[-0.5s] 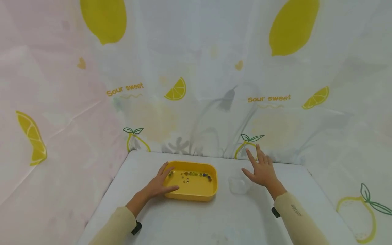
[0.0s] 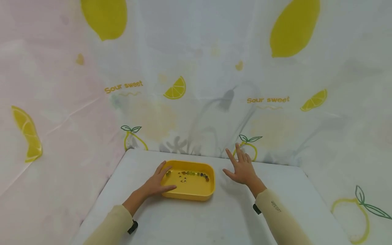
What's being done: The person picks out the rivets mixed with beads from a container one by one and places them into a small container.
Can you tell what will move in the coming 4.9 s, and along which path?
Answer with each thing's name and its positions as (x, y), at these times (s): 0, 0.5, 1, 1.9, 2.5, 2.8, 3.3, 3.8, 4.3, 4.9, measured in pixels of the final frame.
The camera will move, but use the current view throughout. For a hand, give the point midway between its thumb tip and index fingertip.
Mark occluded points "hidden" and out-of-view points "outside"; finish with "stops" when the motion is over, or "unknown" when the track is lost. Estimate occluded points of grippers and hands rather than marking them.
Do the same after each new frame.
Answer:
right hand: (222, 160) (204, 163) (187, 167) (174, 175) (175, 178) (174, 177) (174, 178) (174, 179) (173, 177) (175, 173)

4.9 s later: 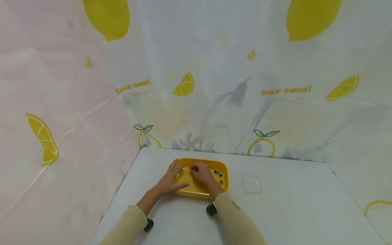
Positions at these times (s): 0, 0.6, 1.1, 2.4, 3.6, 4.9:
small metal rivet: (190, 169) (191, 167) (202, 164) (245, 150) (255, 167) hidden
right hand: (187, 171) (187, 167) (199, 163) (243, 150) (253, 168) (259, 162)

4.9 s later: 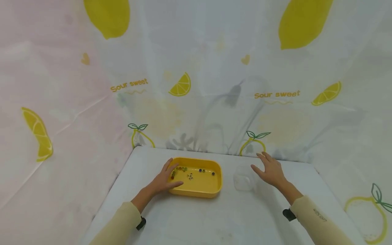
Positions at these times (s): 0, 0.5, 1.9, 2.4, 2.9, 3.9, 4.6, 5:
right hand: (252, 161) (257, 165) (219, 155) (197, 160) (189, 166) (184, 171) (181, 174) (179, 176)

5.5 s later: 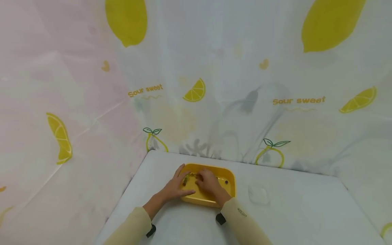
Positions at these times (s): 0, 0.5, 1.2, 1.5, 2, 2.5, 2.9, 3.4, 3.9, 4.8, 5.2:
small metal rivet: hidden hidden hidden hidden hidden hidden hidden hidden (195, 172) (232, 157) (241, 161)
right hand: (193, 180) (192, 180) (191, 181) (188, 184) (191, 184) (192, 183) (191, 182) (191, 181) (191, 173) (229, 158) (239, 160)

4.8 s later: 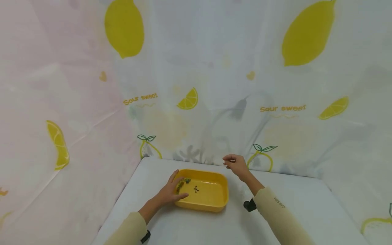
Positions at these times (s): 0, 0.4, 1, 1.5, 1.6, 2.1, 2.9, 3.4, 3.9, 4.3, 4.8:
small metal rivet: (224, 161) (233, 164) (248, 169) (248, 173) (248, 175) (248, 178) (252, 183) (251, 186) (253, 184) hidden hidden
right hand: (221, 162) (231, 164) (245, 168) (247, 174) (246, 177) (246, 179) (250, 184) (249, 188) (250, 185) (258, 173) (263, 180)

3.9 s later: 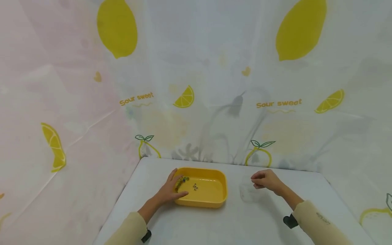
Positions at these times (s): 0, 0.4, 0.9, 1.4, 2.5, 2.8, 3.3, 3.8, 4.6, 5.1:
right hand: (249, 181) (256, 169) (261, 175) (247, 177) (211, 178) unknown

